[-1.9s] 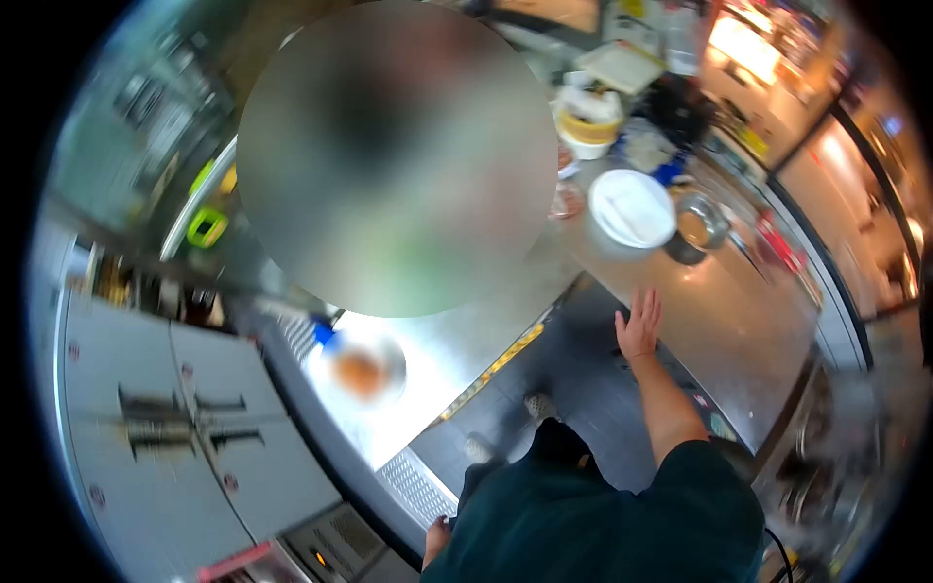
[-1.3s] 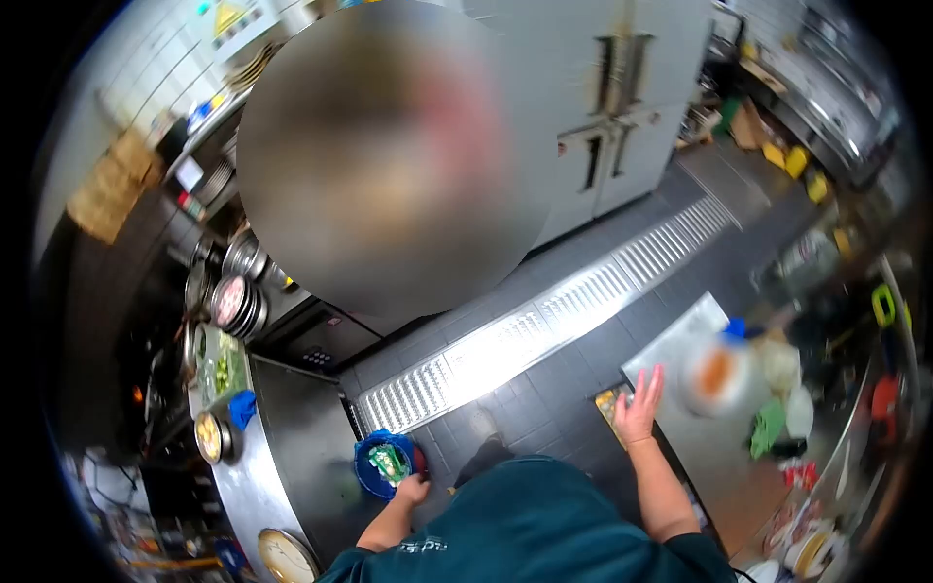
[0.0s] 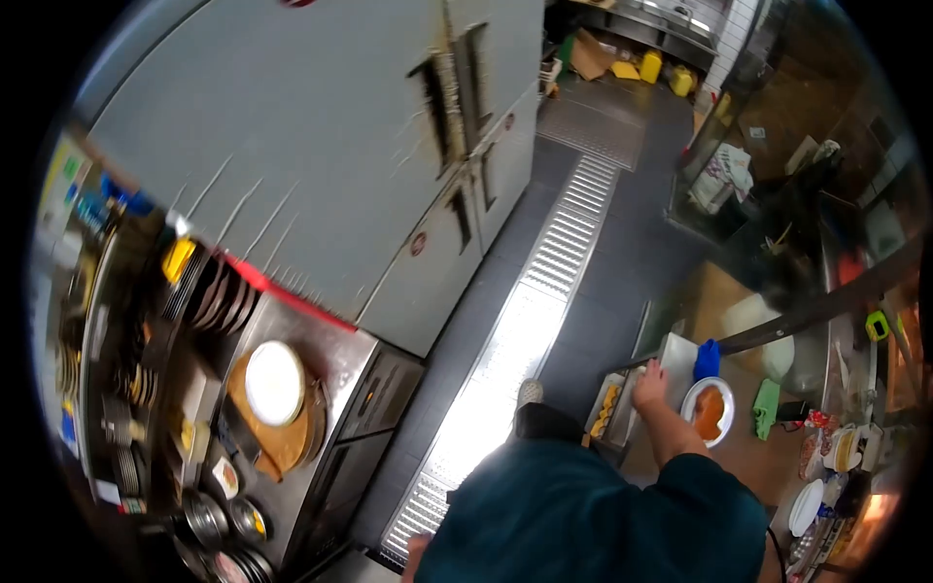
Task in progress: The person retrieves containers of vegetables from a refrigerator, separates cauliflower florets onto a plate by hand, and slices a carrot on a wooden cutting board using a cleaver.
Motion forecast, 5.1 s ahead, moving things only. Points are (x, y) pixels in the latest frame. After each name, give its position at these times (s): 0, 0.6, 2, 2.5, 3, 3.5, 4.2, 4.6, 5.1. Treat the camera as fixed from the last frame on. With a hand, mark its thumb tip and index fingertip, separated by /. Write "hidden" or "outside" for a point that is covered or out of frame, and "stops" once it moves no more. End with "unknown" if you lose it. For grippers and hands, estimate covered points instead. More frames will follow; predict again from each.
grey lower refrigerator door: (506, 160) (506, 160) (582, 142) (598, 160) (609, 167) (605, 174) stops
plastic tub of green peppers: hidden hidden (531, 110) (540, 118) (548, 107) (538, 184) (496, 269) (522, 202) (532, 125)
plastic tub of cauliflower: hidden hidden hidden hidden hidden (525, 130) (485, 185) (557, 178) (607, 212)
left hand: (436, 535)/(432, 534) (491, 220)/(486, 216) (522, 219)/(523, 227) (498, 162)/(500, 171) (512, 166)/(513, 172) (544, 217)/(544, 220) (508, 220)/(513, 251) (532, 212)/(534, 219) (510, 179)/(510, 185)
right hand: (637, 383)/(641, 373) (634, 345)/(647, 350) (597, 125)/(605, 119) (611, 122)/(614, 112) (610, 115)/(613, 102) (586, 143)/(583, 130) (509, 190)/(506, 193) (590, 216)/(587, 219) (654, 246)/(654, 250)

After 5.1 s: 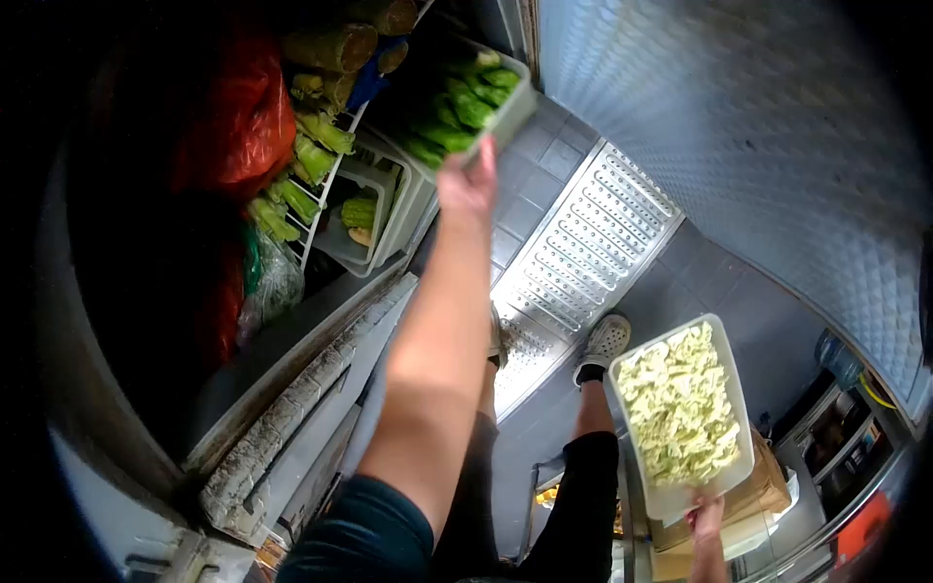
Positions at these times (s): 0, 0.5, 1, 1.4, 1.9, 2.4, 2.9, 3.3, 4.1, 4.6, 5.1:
plastic tub of green peppers: (449, 105) (435, 87) (435, 87) (435, 87) (435, 87) (435, 87) (435, 87) hidden hidden hidden hidden
plastic tub of cauliflower: (681, 412) (655, 455) (663, 475) (676, 462) (676, 505) outside (490, 576) (397, 559) (312, 538) (310, 537) (307, 546)
small clear tub of mixed vegetables: (354, 213) (372, 200) (362, 197) (363, 225) (388, 324) (305, 461) (300, 517) (329, 541) (346, 574) (325, 562) (295, 518)
left hand: (465, 149)/(475, 151) (407, 218)/(383, 201) (377, 209)/(377, 210) (364, 262)/(357, 254) (392, 427)/(394, 421) (331, 514)/(327, 514) (328, 540)/(323, 536) (351, 556)/(346, 553) (365, 582)/(360, 581) (342, 570)/(339, 569) (310, 527)/(310, 526)
right hand: (707, 485)/(701, 487) (697, 510)/(693, 498) (698, 526)/(697, 513) (681, 511)/(679, 498) (667, 535)/(668, 526) (668, 510)/(663, 513) (586, 547)/(584, 546) (481, 565)/(481, 560) (330, 547)/(327, 537) (331, 552)/(328, 543) (340, 560)/(339, 557)

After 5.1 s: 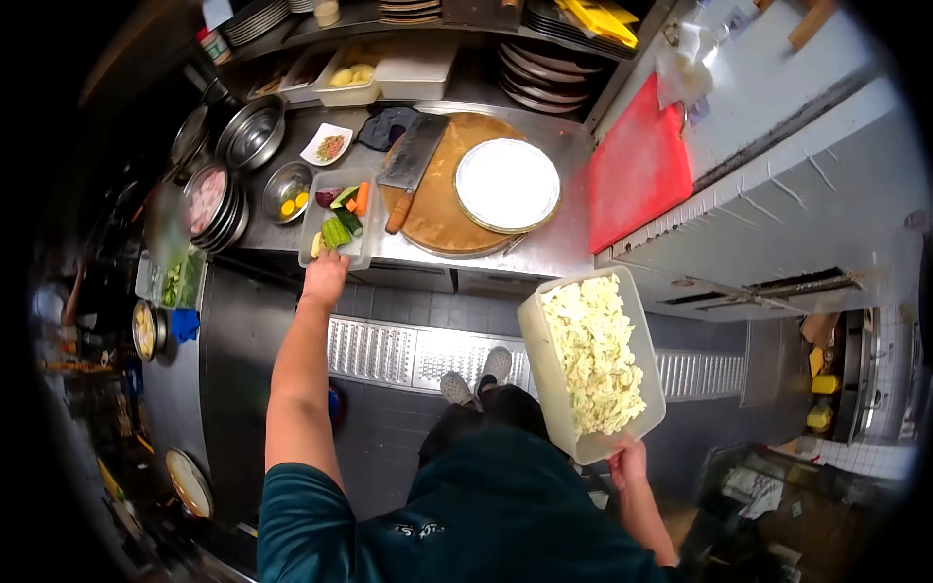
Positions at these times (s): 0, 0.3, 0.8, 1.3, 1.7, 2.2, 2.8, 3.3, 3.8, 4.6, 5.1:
plastic tub of cauliflower: (592, 360) (602, 350) (618, 353) (609, 331) (614, 309) (618, 313) (619, 317) (621, 314) (617, 290) (620, 210) (632, 153)
small clear tub of mixed vegetables: (338, 217) (355, 208) (375, 207) (375, 207) (375, 207) (375, 207) (375, 207) (375, 207) (365, 218) (357, 216) (356, 204)
round wooden cutting board: (464, 185) (464, 185) (464, 185) (490, 182) (487, 172) (488, 147) stops
round white plate: (507, 185) (507, 185) (507, 185) (529, 180) (526, 179) (520, 158) stops
cleaver with wooden handle: (411, 165) (411, 165) (411, 165) (434, 150) (437, 142) (446, 128) stops
left hand: (340, 269)/(340, 266) (350, 261)/(350, 247) (525, 284)/(540, 269) (490, 259)/(508, 248) (476, 259)/(493, 250) (372, 244)/(342, 207) (289, 237)/(291, 235) (278, 221)/(281, 222) (329, 251)/(330, 237) (324, 247)/(311, 233) (419, 164)/(417, 137)
right hand: (619, 440)/(615, 435) (631, 433)/(627, 425) (638, 436)/(635, 427) (615, 416)/(613, 411) (622, 393)/(620, 390) (621, 393)/(619, 395) (614, 404)/(611, 407) (614, 400)/(611, 403) (613, 375)/(608, 379) (630, 274)/(623, 278) (581, 211)/(575, 191)

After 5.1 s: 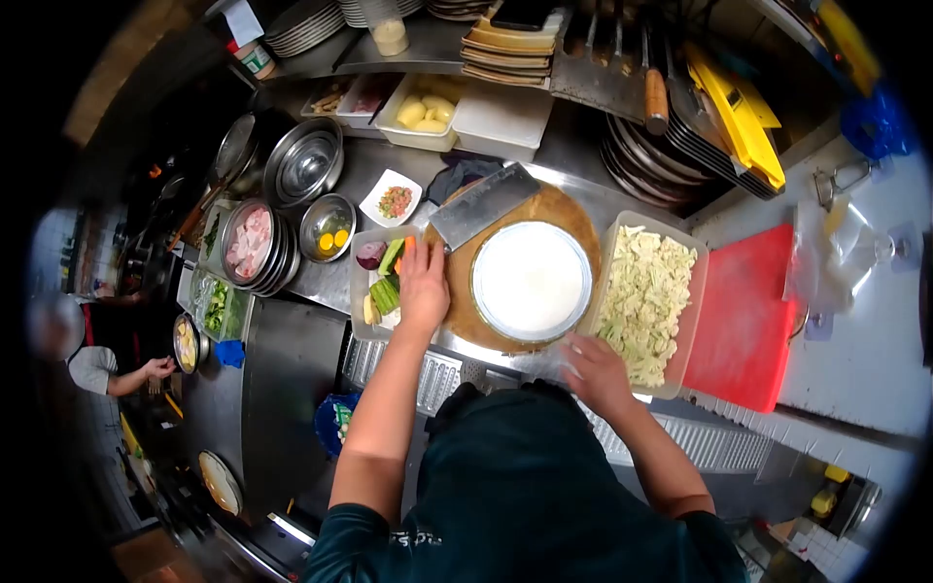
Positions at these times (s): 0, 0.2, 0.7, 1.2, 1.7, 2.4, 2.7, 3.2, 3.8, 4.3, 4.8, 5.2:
cleaver with wooden handle: (477, 211) (476, 213) (465, 227) (466, 222) (474, 219) (475, 216) (476, 215) (483, 214) (474, 216) (474, 216) (483, 137) (489, 136)
left hand: (438, 272)/(438, 243) (439, 267)/(439, 247) (440, 287)/(436, 270) (439, 297)/(436, 273) (440, 304)/(443, 283) (446, 298)/(443, 285) (447, 297)/(443, 284) (453, 291)/(452, 281) (445, 292)/(442, 276) (450, 287)/(441, 276) (480, 198)/(469, 185) (491, 265)/(476, 242)
right hand: (563, 369)/(565, 347) (546, 348)/(536, 327) (550, 352)/(534, 336) (528, 357)/(528, 335) (534, 433)/(541, 435) (510, 407)/(514, 409) (509, 406)/(513, 407) (520, 411)/(523, 412) (570, 550)/(567, 547) (575, 526)/(569, 523) (680, 379)/(695, 352) (669, 313)/(702, 258)

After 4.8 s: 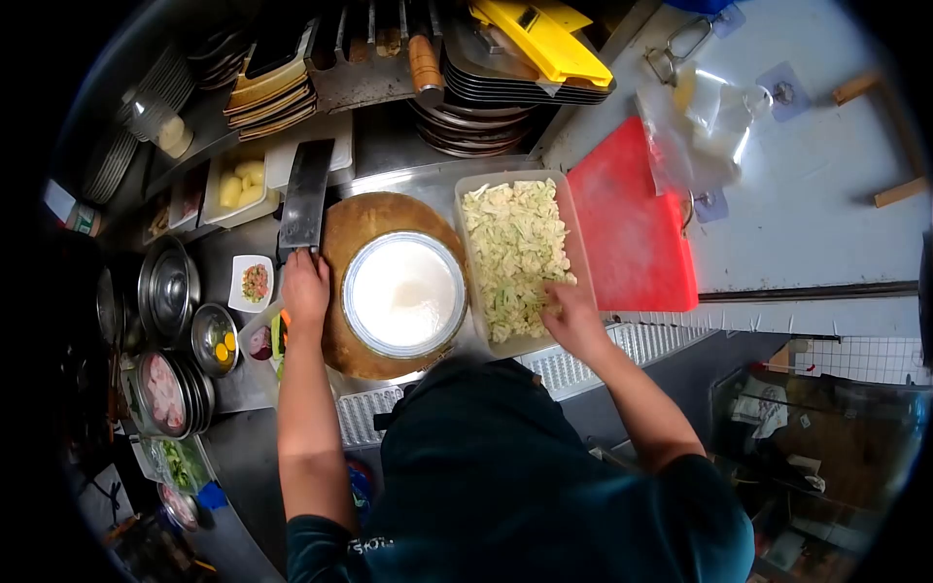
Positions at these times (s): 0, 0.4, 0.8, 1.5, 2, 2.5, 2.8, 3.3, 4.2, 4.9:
single cauliflower floret: hidden hidden hidden hidden hidden hidden (524, 271) (512, 275) (506, 277) (502, 283)
left hand: (321, 260)/(309, 254) (353, 306)/(334, 294) (366, 266)/(349, 241) (519, 284)/(521, 266) (514, 262)/(511, 258) (506, 254)/(506, 249) (532, 283)/(533, 272) (517, 279)/(524, 278) (510, 280)/(517, 275) (509, 295)/(515, 297)
right hand: (543, 315)/(544, 288) (518, 265)/(525, 206) (530, 262)/(551, 218) (556, 300)/(565, 278) (549, 283)/(547, 279) (534, 277)/(535, 275) (538, 271)/(535, 270) (527, 263)/(520, 263) (519, 268)/(517, 267) (518, 283)/(520, 282)

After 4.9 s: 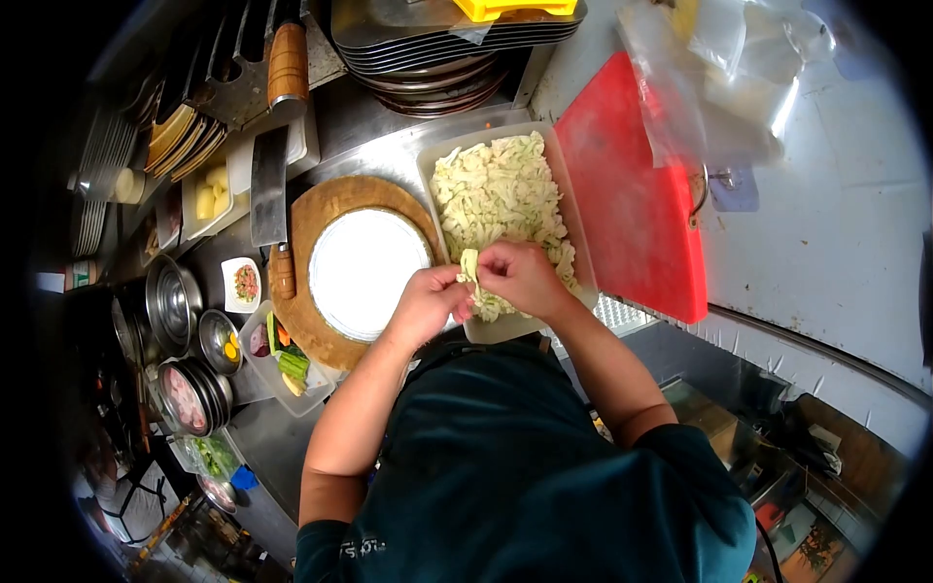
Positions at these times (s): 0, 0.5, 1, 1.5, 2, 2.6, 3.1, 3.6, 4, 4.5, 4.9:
single cauliflower floret: (468, 268) (415, 276) (353, 266) stops
handful of cauliflower florets: hidden hidden hidden hidden hidden (490, 156) (492, 158) (499, 160) (496, 161) (504, 162) (456, 178)
left hand: (470, 287)/(479, 288) (414, 284)/(424, 282) (426, 271)/(394, 243) (526, 287)/(496, 263) (527, 287)/(497, 273) (482, 179)/(447, 157) (498, 180)/(465, 152) (502, 174)/(472, 154) (510, 172)/(484, 156) (511, 187)/(486, 150) (468, 211)/(430, 166)
right hand: (479, 272)/(482, 271) (515, 221)/(516, 231) (507, 210)/(514, 185) (526, 281)/(560, 227) (529, 279)/(555, 228) (497, 167)/(538, 132) (489, 186)/(524, 135) (495, 198)/(524, 132) (494, 195)/(514, 138) (505, 193)/(518, 136) (465, 212)/(461, 137)

